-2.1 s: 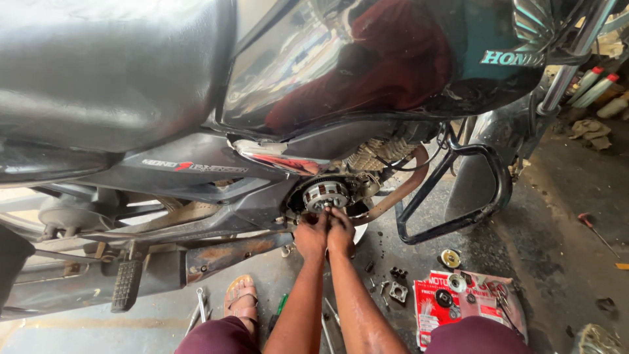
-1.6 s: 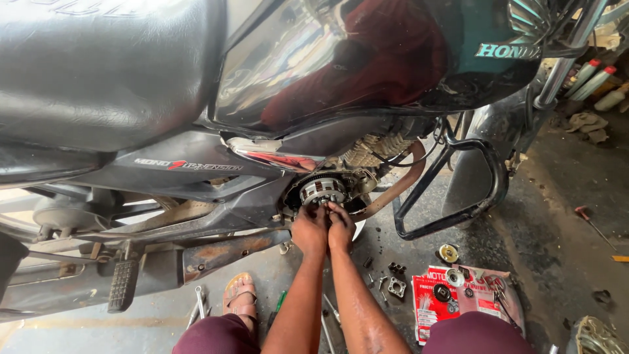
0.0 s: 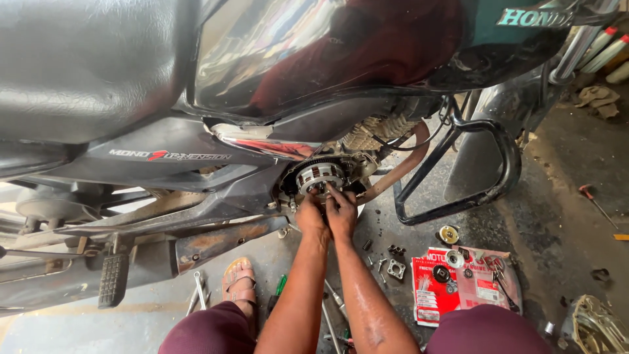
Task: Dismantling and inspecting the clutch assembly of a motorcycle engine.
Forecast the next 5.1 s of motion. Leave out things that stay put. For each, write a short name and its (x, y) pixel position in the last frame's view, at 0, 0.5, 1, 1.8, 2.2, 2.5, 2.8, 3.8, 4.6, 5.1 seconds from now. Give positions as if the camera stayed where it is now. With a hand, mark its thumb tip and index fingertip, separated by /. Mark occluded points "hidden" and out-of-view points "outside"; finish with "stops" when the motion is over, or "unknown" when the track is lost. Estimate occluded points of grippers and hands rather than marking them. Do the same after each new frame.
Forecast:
small steel lock nut: (322, 191) (323, 194) (322, 193) (358, 203) (476, 247) (515, 265) (486, 283) hidden (417, 271) (417, 271)
small dark lock washer: hidden hidden hidden (385, 208) (466, 241) (501, 264) (480, 286) hidden hidden hidden
left hand: (311, 193)/(317, 192) (316, 198)/(319, 190) (316, 199)/(318, 192) (357, 206)/(359, 189) (458, 248)/(469, 230) (499, 265)/(505, 258) (414, 290)/(418, 275) (319, 263)/(311, 250) (300, 200)/(301, 174) (295, 188)/(298, 177)
right hand: (330, 197)/(329, 184) (328, 194)/(331, 184) (327, 193)/(331, 186) (393, 210)/(393, 198) (470, 252)/(470, 235) (507, 274)/(509, 256) (479, 287)/(480, 279) (428, 272)/(422, 262) (325, 189)/(328, 184) (319, 186)/(327, 185)

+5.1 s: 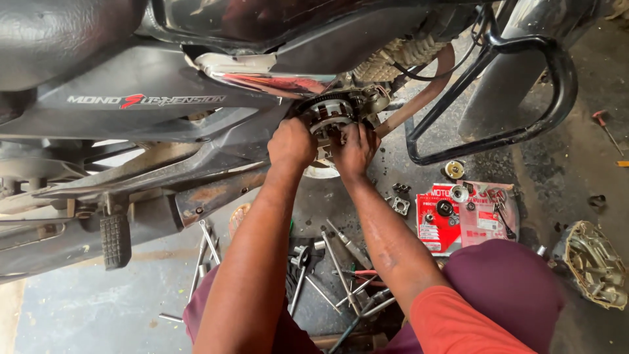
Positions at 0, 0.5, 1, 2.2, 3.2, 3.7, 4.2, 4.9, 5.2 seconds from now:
clutch hub with stacked friction plates: (329, 125) (332, 126) (338, 124) (502, 265) outside hidden hidden (570, 293) (607, 300)
silver clutch pressure plate with four posts: hidden hidden (334, 115) (463, 235) outside outside outside (504, 269) (523, 267)
thin steel thrust washer: hidden hidden hidden (490, 271) (428, 233) (418, 239) (429, 233) hidden hidden
left hand: (307, 135)/(310, 122) (301, 137)/(313, 110) (307, 135)/(312, 109) (478, 307)/(490, 276) (426, 229)/(425, 227) (421, 238)/(415, 236) (434, 232)/(426, 231) (538, 308)/(529, 238) (539, 292)/(528, 217)
right hand: (333, 132)/(343, 130) (338, 130)/(347, 127) (342, 134)/(352, 131) (479, 227)/(496, 210) (607, 321)/(611, 312) outside outside (536, 284)/(544, 267) (540, 316)/(573, 241)

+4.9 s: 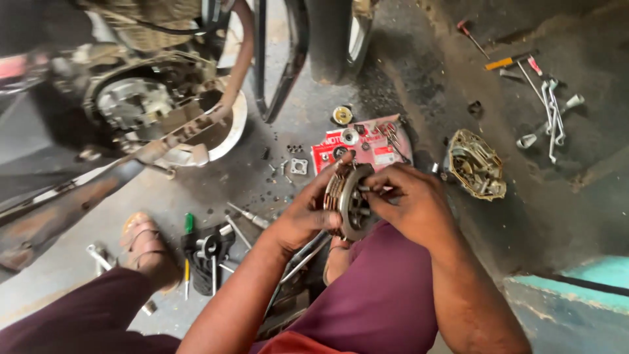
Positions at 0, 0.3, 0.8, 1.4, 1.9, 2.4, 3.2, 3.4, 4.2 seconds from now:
clutch hub with stacked friction plates: (351, 202) (338, 192) (359, 191) (355, 192) (385, 197) (369, 239) (407, 267) (404, 230) (487, 184)
silver clutch pressure plate with four posts: (332, 197) (319, 191) (345, 189) (339, 191) (327, 193) (312, 223) (362, 251) (353, 213) (394, 179)
left hand: (338, 225)/(354, 157) (319, 212)/(334, 137) (354, 212)/(349, 143) (352, 213)/(341, 138) (328, 219)/(321, 133) (298, 252)/(325, 147) (369, 279)/(347, 172) (355, 238)/(344, 151) (352, 171)/(399, 147)
right hand: (372, 198)/(373, 179) (346, 232)/(344, 149) (360, 235)/(351, 153) (344, 236)/(337, 158) (372, 249)/(369, 158) (349, 294)/(332, 194) (385, 295)/(384, 241) (386, 262)/(390, 197) (510, 216)/(517, 169)

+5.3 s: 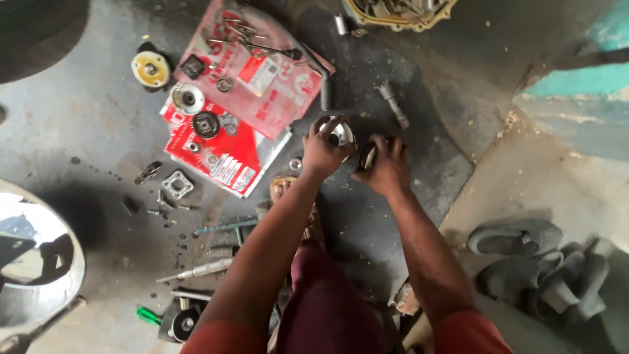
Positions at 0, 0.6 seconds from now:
left hand: (353, 150)/(340, 118) (354, 143)/(350, 106)

